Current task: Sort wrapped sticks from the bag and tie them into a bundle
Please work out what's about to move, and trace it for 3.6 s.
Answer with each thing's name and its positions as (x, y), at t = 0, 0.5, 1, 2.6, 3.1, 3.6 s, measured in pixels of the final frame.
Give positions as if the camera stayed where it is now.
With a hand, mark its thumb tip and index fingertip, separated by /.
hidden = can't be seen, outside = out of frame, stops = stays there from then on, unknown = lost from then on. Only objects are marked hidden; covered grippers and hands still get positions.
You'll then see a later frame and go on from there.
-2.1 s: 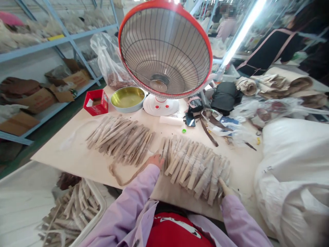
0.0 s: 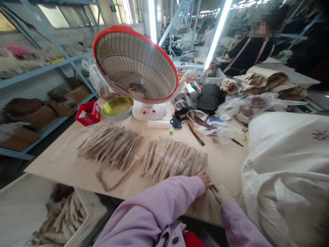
row of plastic-wrapped sticks: (174, 161) (165, 156) (155, 152) (155, 157) (157, 157) (152, 156)
white plastic tie strip: (211, 184) (207, 184) (207, 181) (194, 159) stops
left hand: (207, 192)/(205, 189) (187, 184)/(188, 182) (175, 178)/(176, 177) (143, 149)/(141, 141) (142, 155)/(136, 148) (131, 154)/(128, 153)

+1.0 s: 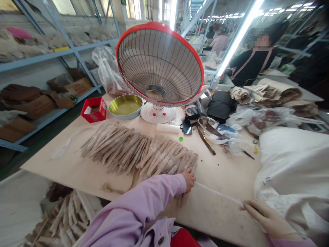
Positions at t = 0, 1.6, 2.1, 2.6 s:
row of plastic-wrapped sticks: (168, 158) (172, 165) (171, 165) (165, 162)
white plastic tie strip: (220, 193) (205, 167) stops
left hand: (190, 189)/(190, 188) (160, 156)/(156, 146) (156, 161)/(147, 153) (143, 158)/(139, 157)

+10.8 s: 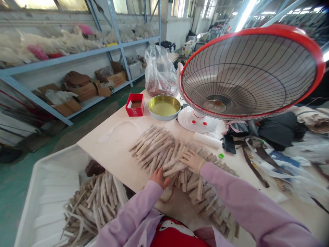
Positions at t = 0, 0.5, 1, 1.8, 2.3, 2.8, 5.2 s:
row of plastic-wrapped sticks: (205, 184) (207, 180) (206, 186) (207, 185) (206, 182) (200, 185) (195, 167)
tan fabric strap: (166, 199) (166, 199) (166, 199) (166, 199) (166, 199) hidden (147, 195)
left hand: (168, 178)/(162, 167) (173, 171)/(171, 167) (180, 176)/(179, 168) (190, 196)/(180, 173) (188, 188)/(186, 172) unknown
right hand: (187, 167)/(179, 159) (177, 167)/(174, 158) (191, 165)/(187, 157) (196, 143)/(196, 140) (196, 144)/(196, 137) (171, 158)/(172, 146) (169, 162)/(169, 154)

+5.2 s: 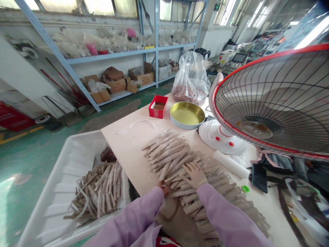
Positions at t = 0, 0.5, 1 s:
row of plastic-wrapped sticks: (213, 192) (210, 180) (218, 181)
left hand: (171, 188)/(169, 185) (157, 137)/(154, 136) (167, 137)/(161, 139)

